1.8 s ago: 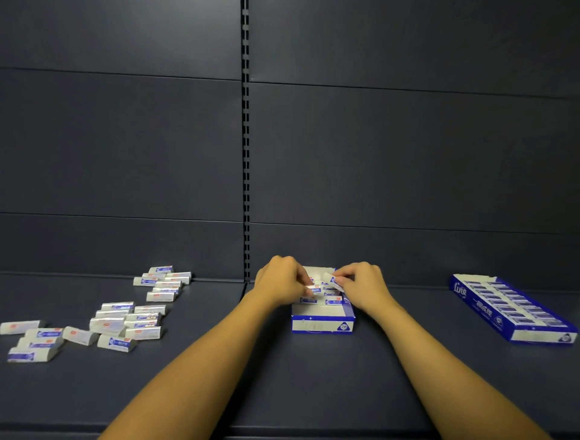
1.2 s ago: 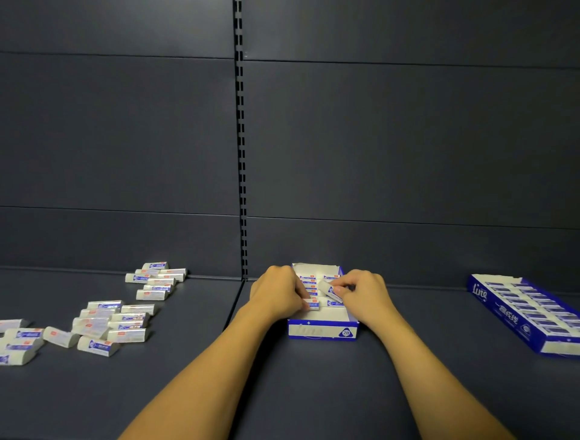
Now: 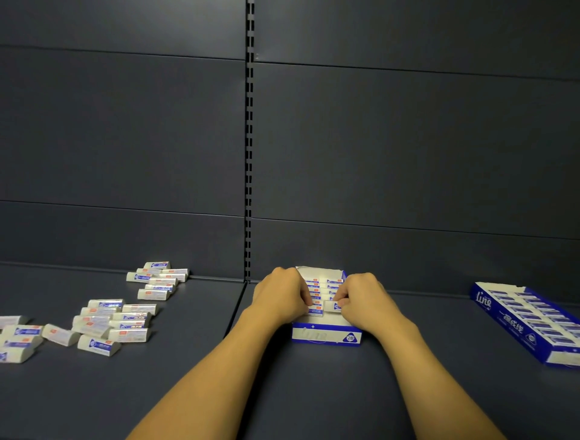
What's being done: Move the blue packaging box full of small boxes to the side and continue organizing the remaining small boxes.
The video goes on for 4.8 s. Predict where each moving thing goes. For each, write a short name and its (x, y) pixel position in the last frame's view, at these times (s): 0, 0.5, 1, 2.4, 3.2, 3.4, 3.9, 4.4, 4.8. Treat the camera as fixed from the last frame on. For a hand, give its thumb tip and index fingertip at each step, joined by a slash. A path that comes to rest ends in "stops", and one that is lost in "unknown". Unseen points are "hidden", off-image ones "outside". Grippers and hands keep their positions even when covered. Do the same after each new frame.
small white eraser box with blue label: (139, 278) (139, 278) (139, 278) (139, 278) (139, 278) (139, 278) (139, 278) (138, 280) (112, 257)
left hand: (308, 305)/(309, 301) (308, 307)/(309, 302) (311, 305)/(311, 302) (85, 281)/(87, 280) (64, 278)/(81, 275) (89, 269)/(105, 266) (134, 270)/(139, 267) (134, 276)/(140, 270) (108, 257)/(112, 254)
right hand: (337, 302)/(336, 297) (336, 299)/(336, 300) (335, 305)/(336, 303) (223, 291)/(222, 291) (165, 282)/(170, 273) (175, 264)/(177, 258) (196, 263)/(189, 262) (165, 281)/(165, 277) (160, 292)/(159, 287)

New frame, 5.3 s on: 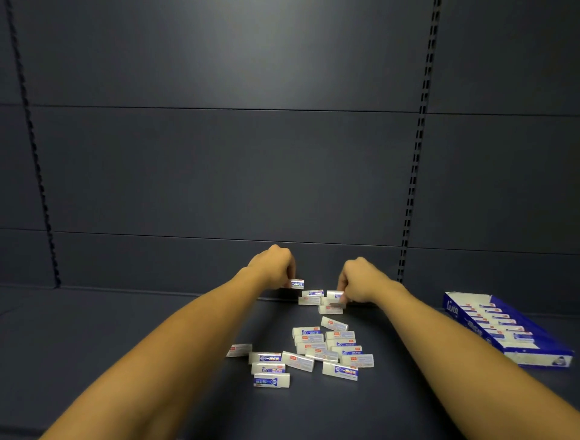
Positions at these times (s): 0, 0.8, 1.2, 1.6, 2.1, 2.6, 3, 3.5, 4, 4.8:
small white eraser box with blue label: (295, 284) (367, 296) (426, 309) (498, 332) (520, 320) (503, 306) (495, 313) (497, 318) (501, 337) (505, 343)
small white eraser box with blue label: (336, 296) (431, 308) (522, 334) outside outside (563, 321) (524, 314) (519, 316) (520, 321) (523, 328)
left hand: (287, 284)/(289, 279) (357, 294)/(360, 292) (413, 307)/(417, 305) (491, 329)/(486, 320) (516, 318)/(507, 311) (500, 309)/(496, 304) (491, 313)/(489, 310) (492, 321)/(490, 316) (493, 336)/(497, 330) (496, 339)/(494, 333)
right hand: (344, 300)/(342, 296) (443, 313)/(438, 308) (525, 337)/(524, 328) outside outside (567, 321)/(563, 318) (529, 317)/(522, 312) (515, 324)/(520, 317) (518, 323)/(520, 319) (520, 329)/(512, 317)

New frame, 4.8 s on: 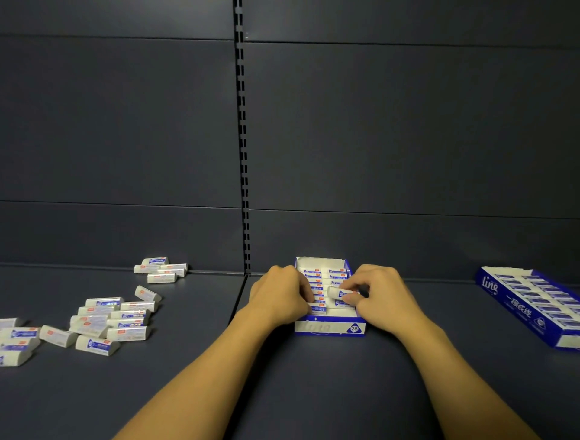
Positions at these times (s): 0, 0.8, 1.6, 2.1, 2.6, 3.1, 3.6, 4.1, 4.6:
small white eraser box with blue label: (341, 294) (341, 309) stops
small white eraser box with blue label: (8, 323) (8, 323) (8, 323) (8, 323) (8, 323) (8, 323) (9, 323) (30, 293) (24, 286)
left hand: (311, 305)/(310, 299) (310, 299)/(310, 297) (250, 259)/(260, 254) (103, 266)/(94, 273) outside outside outside/(1, 320) (3, 303)/(21, 285) (1, 293)/(13, 281)
right hand: (341, 294)/(341, 282) (340, 309)/(340, 302) (319, 272)/(316, 269) (247, 279)/(247, 279) (142, 289)/(150, 284) (127, 280)/(134, 276) (121, 288)/(120, 285) (105, 302)/(107, 294) (108, 293)/(109, 290)

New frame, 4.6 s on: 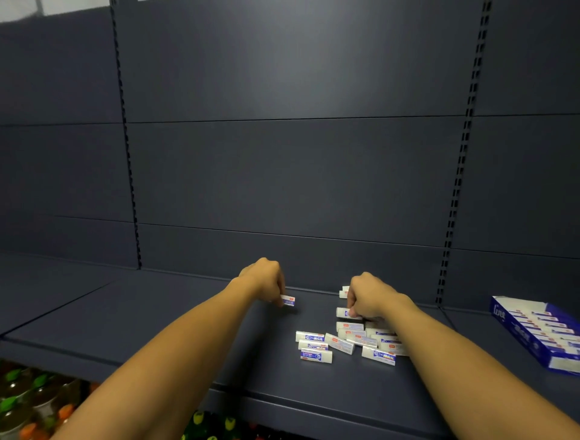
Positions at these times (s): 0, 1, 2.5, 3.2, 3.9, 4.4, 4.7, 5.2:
small white eraser box with blue label: (285, 300) (386, 302) (533, 317) (537, 313) (554, 340) (560, 351) stops
small white eraser box with blue label: (349, 314) (467, 325) outside (576, 320) (578, 327) outside outside outside
left hand: (280, 304)/(280, 296) (378, 303)/(379, 296) (529, 316)/(520, 309) (527, 311)/(527, 306) (549, 337)/(549, 331) (553, 349)/(549, 343) (551, 349)/(545, 340) (552, 350)/(548, 343)
right hand: (354, 313)/(352, 310) (484, 329)/(482, 326) outside (577, 321)/(571, 318) (579, 330)/(576, 325) (579, 338)/(572, 331) outside/(577, 336) outside

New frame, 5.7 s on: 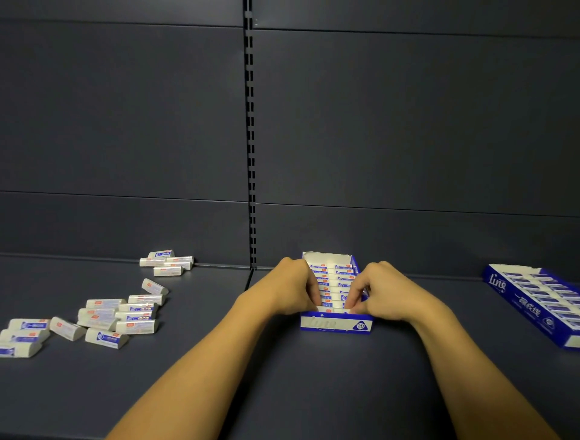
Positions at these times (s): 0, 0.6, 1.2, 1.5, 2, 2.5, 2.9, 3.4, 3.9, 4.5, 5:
small white eraser box with blue label: (29, 324) (29, 324) (29, 324) (29, 324) (29, 324) (29, 324) (36, 321) outside outside outside (93, 288)
small white eraser box with blue label: (24, 336) (24, 336) (24, 336) (24, 336) (24, 336) (24, 336) (24, 336) (24, 336) (21, 333) (40, 296) (159, 305)
left hand: (318, 306)/(319, 300) (287, 273)/(290, 272) (126, 284)/(135, 287) (51, 298)/(53, 308) outside (29, 314)/(44, 304) (27, 322)/(48, 311) outside/(1, 294) outside outside (87, 290)/(99, 279)
right hand: (348, 310)/(345, 305) (329, 260)/(328, 259) (264, 281)/(258, 271) (215, 280)/(212, 270) (143, 301)/(152, 290) (122, 273)/(120, 272) (96, 275)/(91, 278) (25, 330)/(28, 320) (19, 339)/(20, 330) (43, 301)/(37, 299) (162, 310)/(166, 307)

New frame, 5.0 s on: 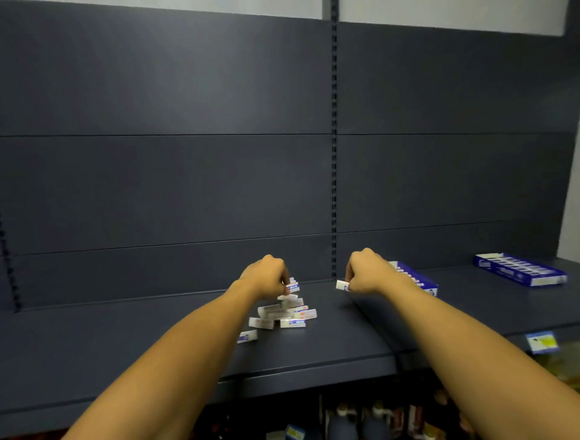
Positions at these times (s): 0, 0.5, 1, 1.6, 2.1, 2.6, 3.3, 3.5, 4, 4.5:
small white eraser box with blue label: (291, 288) (366, 289) (397, 281) (397, 267) (393, 262) (403, 270) (412, 285) stops
small white eraser box with blue label: (344, 286) (428, 293) (453, 286) (427, 268) (417, 268) (414, 265) (415, 276) (415, 276) (420, 283) (422, 286)
left hand: (287, 290)/(285, 285) (358, 293)/(352, 288) (388, 285)/(381, 280) (393, 267)/(387, 266) (387, 264)/(385, 261) (395, 273)/(394, 270) (404, 288)/(406, 287) stops
right hand: (355, 284)/(350, 285) (435, 293)/(434, 286) (457, 285)/(456, 279) (434, 267)/(428, 267) (419, 268)/(414, 268) (416, 267)/(414, 264) (416, 277)/(415, 273) (415, 277)/(414, 273) (418, 284)/(417, 280) (423, 288)/(421, 285)

